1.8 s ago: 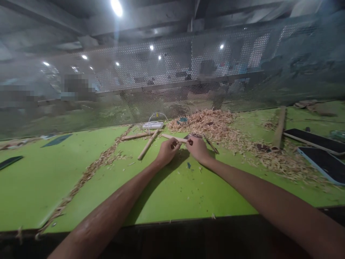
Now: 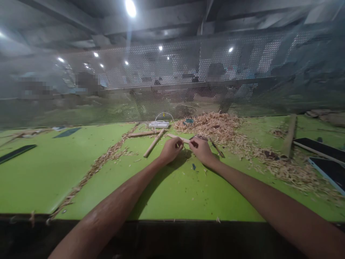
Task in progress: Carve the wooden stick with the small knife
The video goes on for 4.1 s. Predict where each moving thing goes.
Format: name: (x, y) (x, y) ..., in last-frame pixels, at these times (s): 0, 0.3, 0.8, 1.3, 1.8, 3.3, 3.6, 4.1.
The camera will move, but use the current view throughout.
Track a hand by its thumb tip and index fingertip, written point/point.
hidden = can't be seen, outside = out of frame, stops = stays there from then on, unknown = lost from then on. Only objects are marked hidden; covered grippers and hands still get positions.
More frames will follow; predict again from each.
right hand: (190, 143)/(189, 146) (189, 143)/(189, 146) (189, 145)/(188, 147) (191, 141)/(194, 146) (191, 141)/(192, 145) (203, 130)/(201, 130) (205, 126)/(205, 127) (204, 122)/(205, 122)

